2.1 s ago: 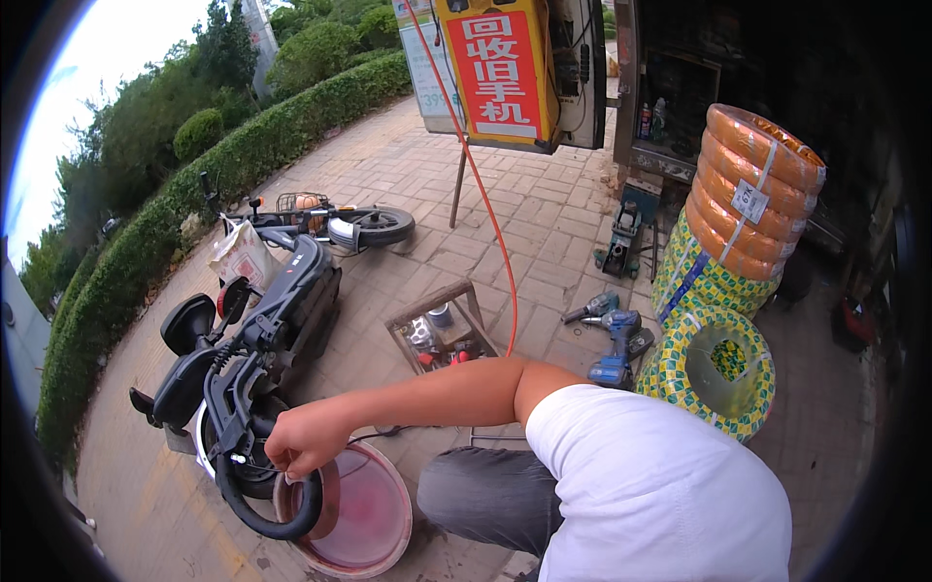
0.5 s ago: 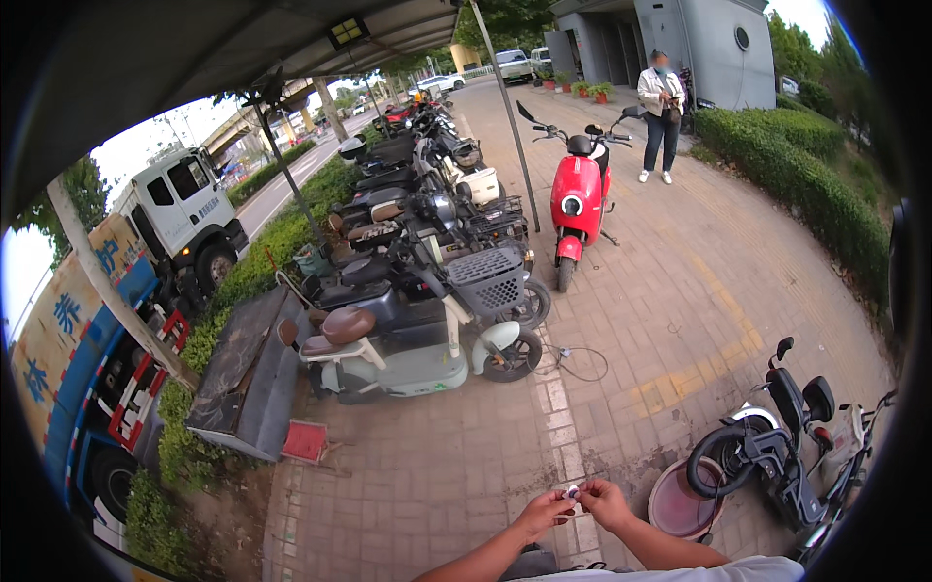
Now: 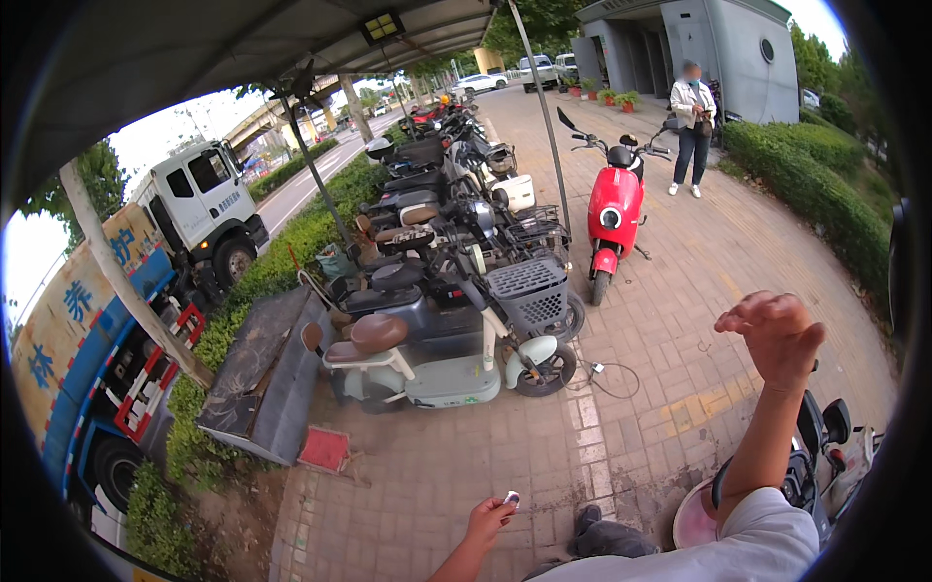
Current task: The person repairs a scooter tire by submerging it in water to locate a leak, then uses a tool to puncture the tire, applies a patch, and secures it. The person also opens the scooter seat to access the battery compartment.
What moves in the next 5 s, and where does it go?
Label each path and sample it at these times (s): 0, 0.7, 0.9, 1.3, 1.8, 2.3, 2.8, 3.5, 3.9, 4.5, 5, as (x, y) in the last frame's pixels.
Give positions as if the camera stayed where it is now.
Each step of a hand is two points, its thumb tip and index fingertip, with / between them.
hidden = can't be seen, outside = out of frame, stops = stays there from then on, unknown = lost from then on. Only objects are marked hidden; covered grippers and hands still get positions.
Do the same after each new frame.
small orange tire patch with foil backing: (511, 499) (458, 515) (447, 518) (427, 522) (454, 473) (506, 420) (478, 432) (448, 449) (476, 447) (483, 441) (460, 409)
left hand: (513, 501)/(510, 501) (456, 576)/(450, 580) (437, 554)/(431, 557) (428, 529)/(423, 531) (456, 475)/(455, 475) (462, 442)/(470, 434) (456, 443)/(455, 424) (450, 450)/(447, 446) (469, 449)/(467, 446) (478, 443)/(476, 440) (456, 413)/(446, 398)
right hand: (795, 343)/(743, 337) (634, 524)/(639, 519) (621, 518)/(620, 504) (569, 506)/(572, 505) (562, 470)/(570, 463) (504, 418)/(506, 417) (487, 421)/(484, 418) (637, 514)/(646, 508) (604, 491)/(608, 490) (619, 451)/(624, 448) (463, 414)/(461, 407)

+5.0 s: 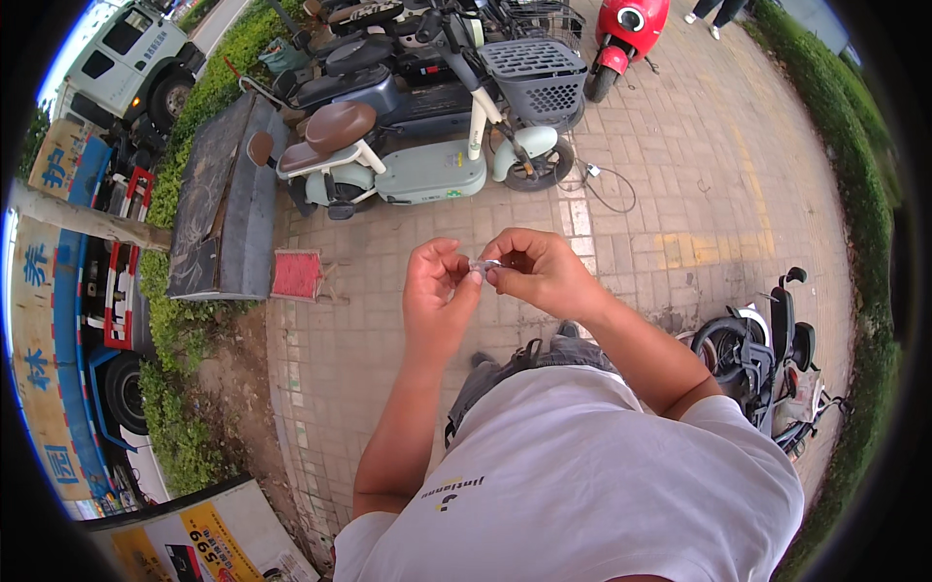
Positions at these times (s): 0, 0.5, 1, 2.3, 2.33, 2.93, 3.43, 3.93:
small orange tire patch with foil backing: (482, 266) (499, 266) (510, 275) (535, 287) (541, 286) (693, 215) (754, 176) (766, 119)
left hand: (477, 272)/(460, 248) (492, 270)/(485, 261) (496, 282)/(497, 273) (524, 285)/(522, 278) (529, 284)/(528, 275) (687, 227)/(685, 220) (749, 182)/(749, 181) (762, 120)/(764, 117)
right hand: (488, 275)/(483, 261) (520, 292)/(512, 274) (524, 278)/(517, 270) (543, 287)/(538, 284) (549, 286)/(544, 284) (702, 222)/(706, 221) (761, 180)/(759, 178) (770, 120)/(768, 119)

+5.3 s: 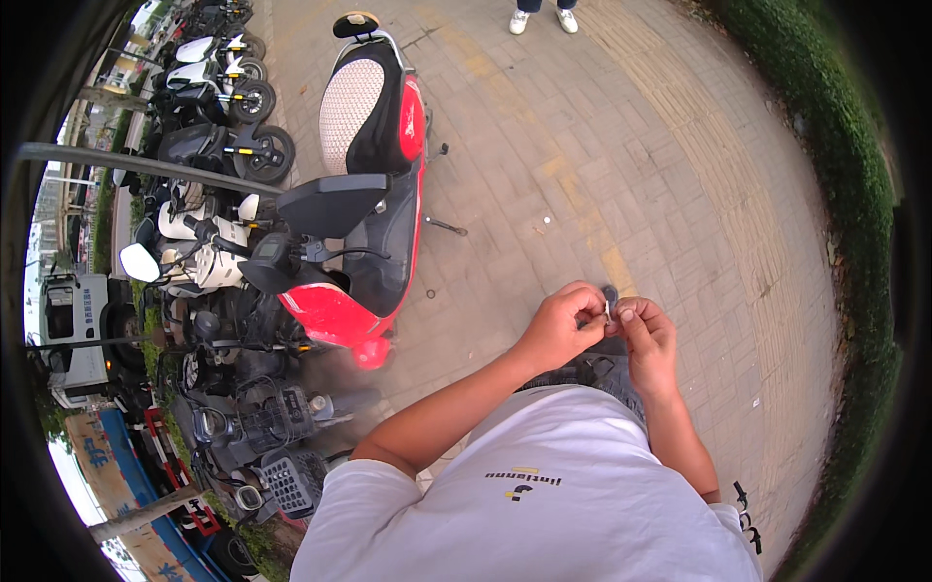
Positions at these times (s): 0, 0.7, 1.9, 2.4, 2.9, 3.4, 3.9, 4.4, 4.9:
small orange tire patch with foil backing: (607, 310) (530, 152) (372, 205) (365, 199) (368, 200) (372, 216) (375, 221) stops
left hand: (600, 321)/(598, 318) (529, 160)/(528, 158) (380, 208)/(366, 201) (375, 199)/(359, 194) (375, 205)/(365, 200) (377, 220)/(368, 215) (378, 226)/(371, 221) stops
right hand: (624, 310)/(616, 312) (660, 210)/(664, 214) (300, 257)/(319, 262) (306, 288)/(315, 283) (297, 246)/(312, 244) (364, 53)/(377, 45) (401, 57)/(420, 75) (406, 57)/(424, 81) (404, 65)/(412, 95)

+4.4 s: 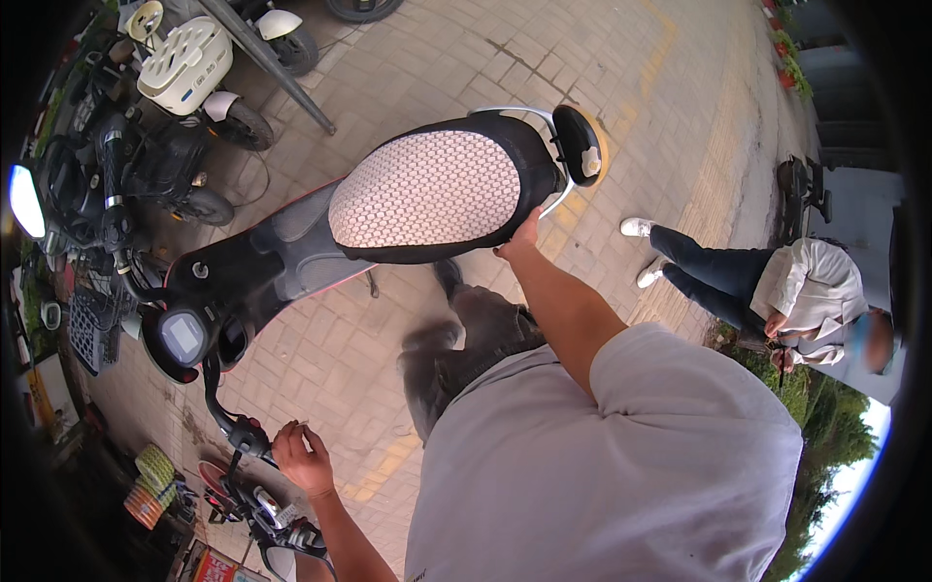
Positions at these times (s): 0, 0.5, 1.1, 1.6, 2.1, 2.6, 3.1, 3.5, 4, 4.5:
black scooter seat with pale woven cover: (440, 191) (440, 194) (272, 285) (258, 297) stops
black battery charger with cable: hidden hidden (415, 231) (398, 235) (397, 212) (493, 158) (477, 212) (449, 213) (442, 221) (443, 221)
right hand: (544, 209)/(518, 226) (527, 227)/(490, 233) (313, 374)/(317, 354) (421, 251)/(415, 219) (419, 213)/(414, 204) (509, 189)/(510, 151) (519, 222)/(505, 183) (491, 215)/(468, 191) (485, 227)/(460, 189) (486, 228)/(460, 190)

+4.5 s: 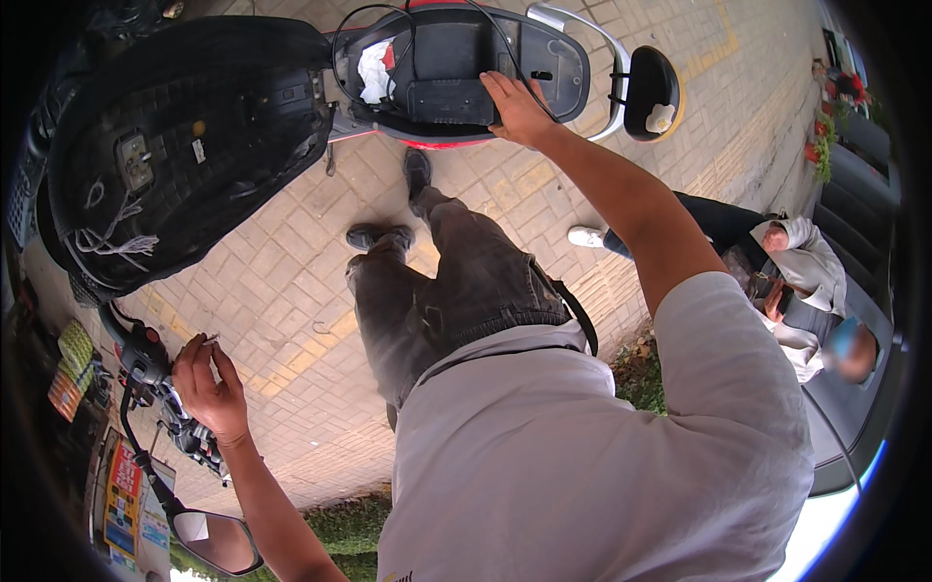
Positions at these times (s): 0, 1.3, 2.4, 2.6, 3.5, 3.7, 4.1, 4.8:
small orange tire patch with foil backing: (210, 340) (217, 332) (218, 332) (219, 330) (381, 402) (397, 439) (406, 485) (402, 484)
black scooter seat with pale woven cover: (186, 145) (191, 108) (453, 73) (450, 75) (449, 100) stops
black battery charger with cable: (451, 102) (425, 69) hidden hidden hidden hidden hidden hidden
left hand: (210, 348)/(208, 343) (217, 345)/(214, 340) (219, 343)/(215, 340) (219, 340)/(215, 337) (380, 404)/(376, 403) (396, 443)/(394, 443) (407, 486)/(405, 488) (400, 482)/(400, 485)
right hand: (495, 127)/(484, 74) (73, 299)/(63, 260) (583, 97)/(597, 79) (539, 116)/(551, 87) (476, 342)/(485, 326) (421, 439)/(417, 427) (408, 487)/(402, 480) (405, 492)/(403, 482)

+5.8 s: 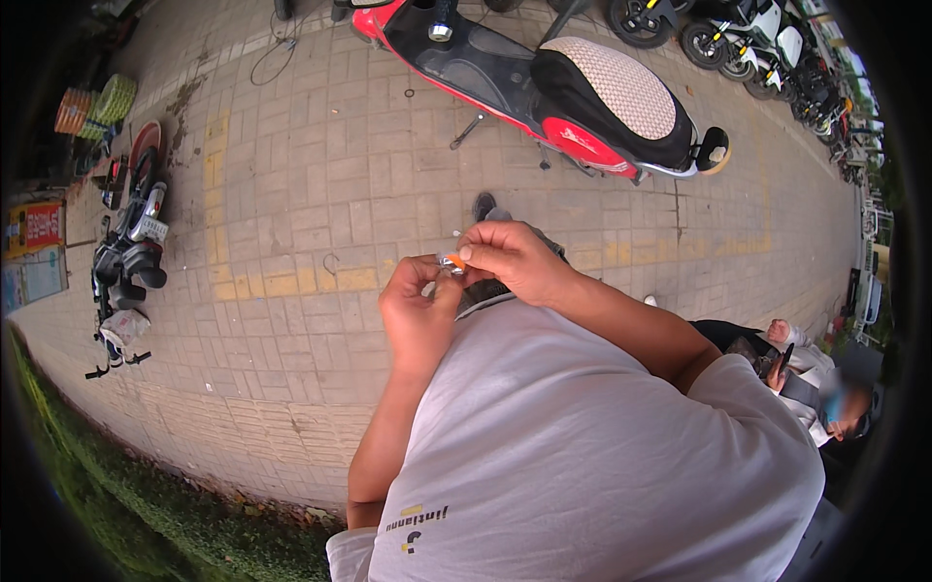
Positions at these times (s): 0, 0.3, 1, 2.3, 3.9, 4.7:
small orange tire patch with foil backing: (451, 262) (413, 241) (259, 144) (129, 43) (100, 77) (81, 72)
left hand: (447, 272)/(442, 274) (410, 253)/(403, 260) (251, 168)/(242, 169) (124, 48)/(128, 47) (98, 80)/(100, 78) (79, 74)/(81, 73)
right hand: (460, 249)/(457, 262) (420, 228)/(420, 242) (267, 132)/(263, 144) (130, 37)/(133, 41) (136, 15)/(147, 11) unknown

